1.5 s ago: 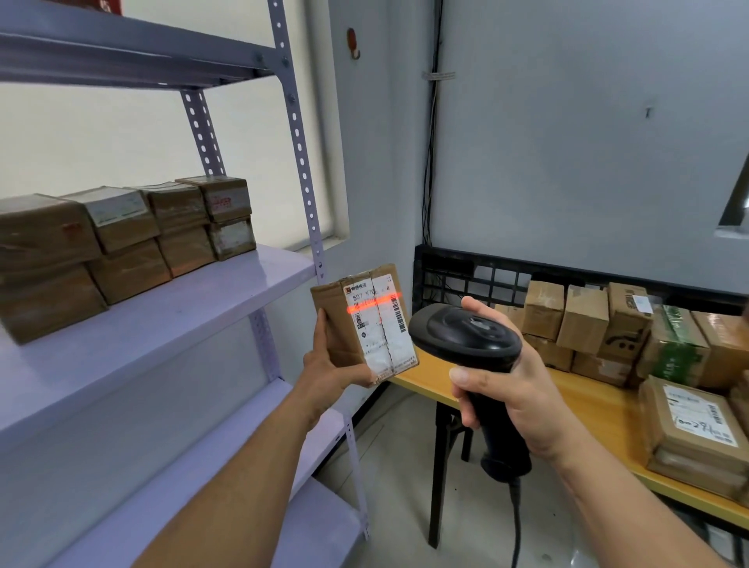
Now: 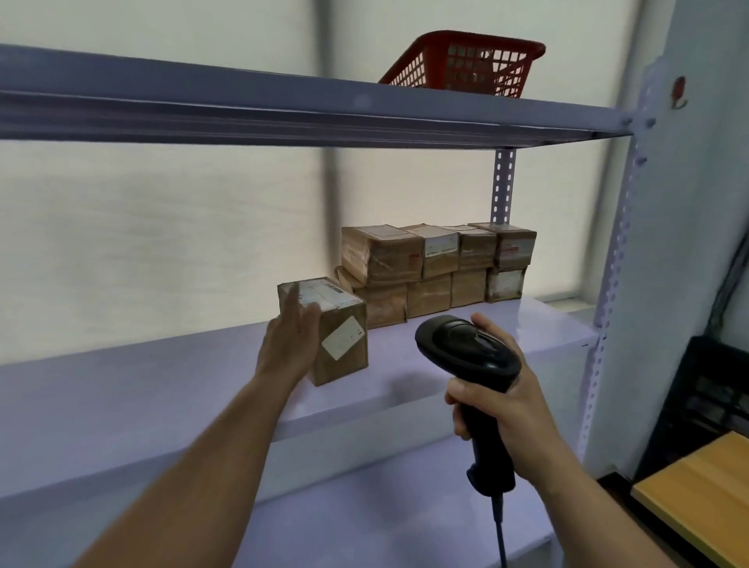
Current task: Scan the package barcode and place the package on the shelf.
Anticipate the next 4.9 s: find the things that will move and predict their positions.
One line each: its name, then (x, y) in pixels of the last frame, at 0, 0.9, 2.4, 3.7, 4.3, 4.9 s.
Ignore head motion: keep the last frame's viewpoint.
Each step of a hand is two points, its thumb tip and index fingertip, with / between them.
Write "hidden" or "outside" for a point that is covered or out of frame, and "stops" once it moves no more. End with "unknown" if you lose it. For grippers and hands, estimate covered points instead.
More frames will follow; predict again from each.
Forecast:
black barcode scanner: (474, 369) (484, 364) outside outside outside outside
cardboard box with diamond-angled white sticker: (326, 328) (327, 299) hidden hidden hidden hidden
left hand: (315, 302)/(293, 283) (321, 318)/(287, 275) outside outside outside outside
right hand: (447, 394)/(464, 317) (462, 385)/(478, 314) outside outside outside outside

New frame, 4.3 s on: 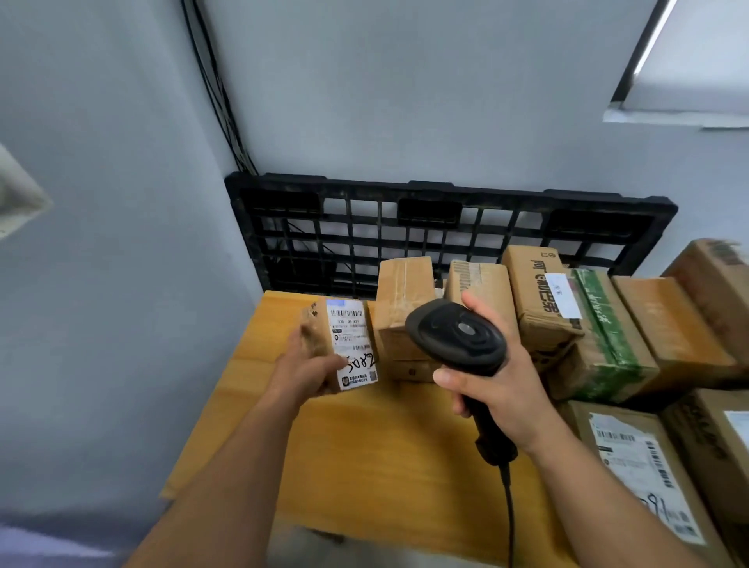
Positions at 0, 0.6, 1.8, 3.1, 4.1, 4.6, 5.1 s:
black barcode scanner: (463, 351) (603, 551) hidden hidden hidden hidden hidden
small cardboard box marked 5082: (343, 342) (359, 404) outside hidden hidden hidden hidden
left hand: (343, 367)/(311, 325) (372, 462)/(291, 379) outside unknown
right hand: (434, 384)/(457, 292) outside/(542, 410) unknown

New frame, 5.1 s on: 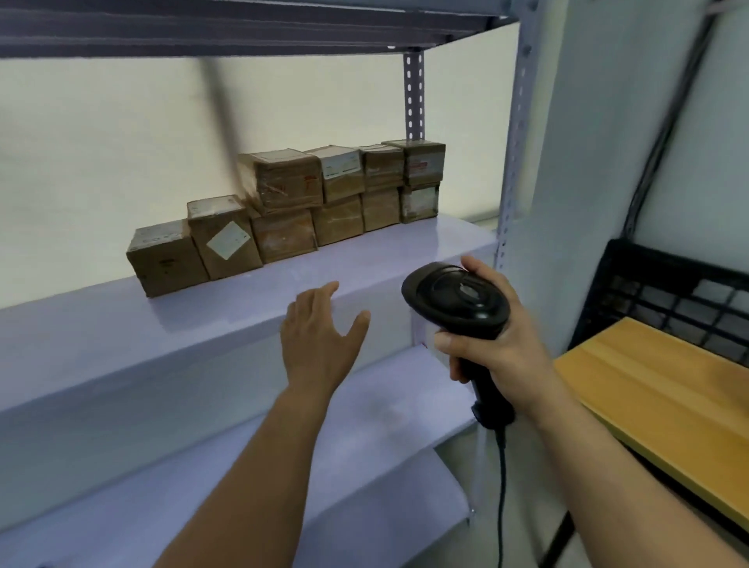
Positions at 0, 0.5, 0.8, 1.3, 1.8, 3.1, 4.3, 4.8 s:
black barcode scanner: (463, 316) (721, 366) outside outside outside outside outside outside
cardboard box with blue-cornered white label: outside outside outside outside outside outside outside (620, 310)
left hand: (362, 310)/(333, 284) (569, 342)/(529, 307) (697, 355)/(644, 315) outside outside outside outside/(691, 286) (607, 337)/(568, 268)
right hand: (431, 345)/(456, 259) (681, 396)/(708, 298) outside outside outside outside outside outside

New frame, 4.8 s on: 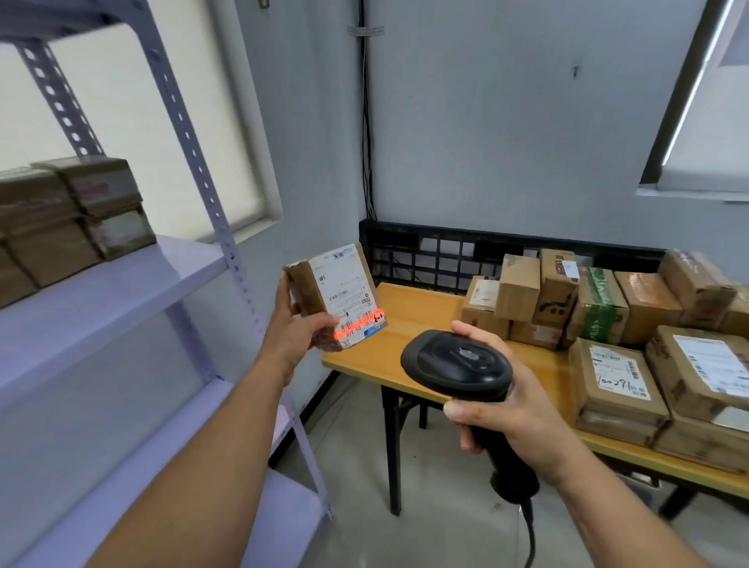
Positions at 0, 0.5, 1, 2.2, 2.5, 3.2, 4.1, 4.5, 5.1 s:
black barcode scanner: (467, 382) (402, 471) (446, 528) (385, 557) (267, 567) outside outside outside outside
cardboard box with blue-cornered white label: (335, 296) (276, 325) (258, 349) (148, 414) (77, 428) outside outside outside outside
left hand: (334, 321)/(291, 269) (271, 356)/(230, 295) (256, 383)/(200, 311) (150, 455)/(50, 382) (77, 473)/outside outside outside outside outside
right hand: (441, 421)/(447, 327) (367, 519)/(387, 393) outside/(418, 422) outside/(333, 444) outside/(218, 467) outside outside outside outside

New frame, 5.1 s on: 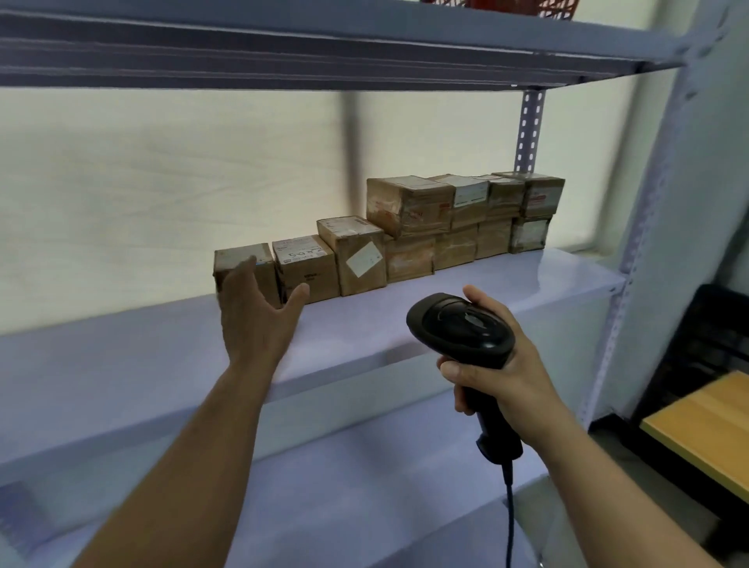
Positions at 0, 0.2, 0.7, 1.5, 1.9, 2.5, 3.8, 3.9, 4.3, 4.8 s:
black barcode scanner: (469, 347) (581, 385) outside outside outside outside outside outside outside outside
cardboard box with circled digit and 5082 on label: outside outside outside outside outside outside outside outside outside (560, 272)
left hand: (303, 283)/(250, 255) (414, 326)/(369, 291) outside/(686, 399) outside outside outside outside outside outside (592, 319)/(539, 251)
right hand: (444, 376)/(460, 291) (542, 414)/(569, 322) outside outside outside outside outside outside outside outside

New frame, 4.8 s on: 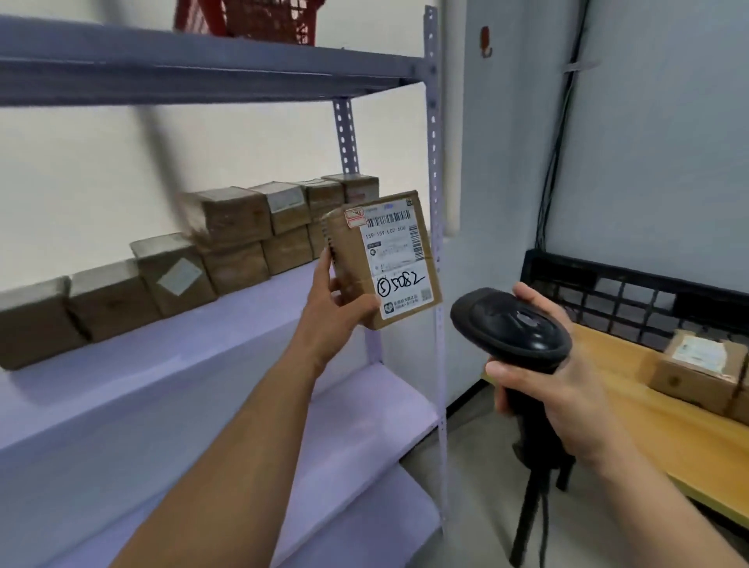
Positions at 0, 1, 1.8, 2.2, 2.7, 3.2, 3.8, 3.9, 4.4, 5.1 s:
black barcode scanner: (518, 348) (250, 304) (304, 310) (400, 345) outside outside outside outside outside outside
cardboard box with circled digit and 5082 on label: (383, 260) (159, 211) (198, 218) (198, 219) (198, 219) hidden hidden hidden hidden hidden
left hand: (375, 298)/(333, 245) (98, 199)/(115, 211) (174, 238)/(125, 212) (302, 312)/(255, 270) (643, 425)/(551, 359) outside outside outside outside outside
right hand: (488, 381)/(506, 291) (229, 332)/(244, 257) (285, 338)/(296, 263) (370, 381)/(394, 292) (745, 492)/outside outside outside outside outside outside

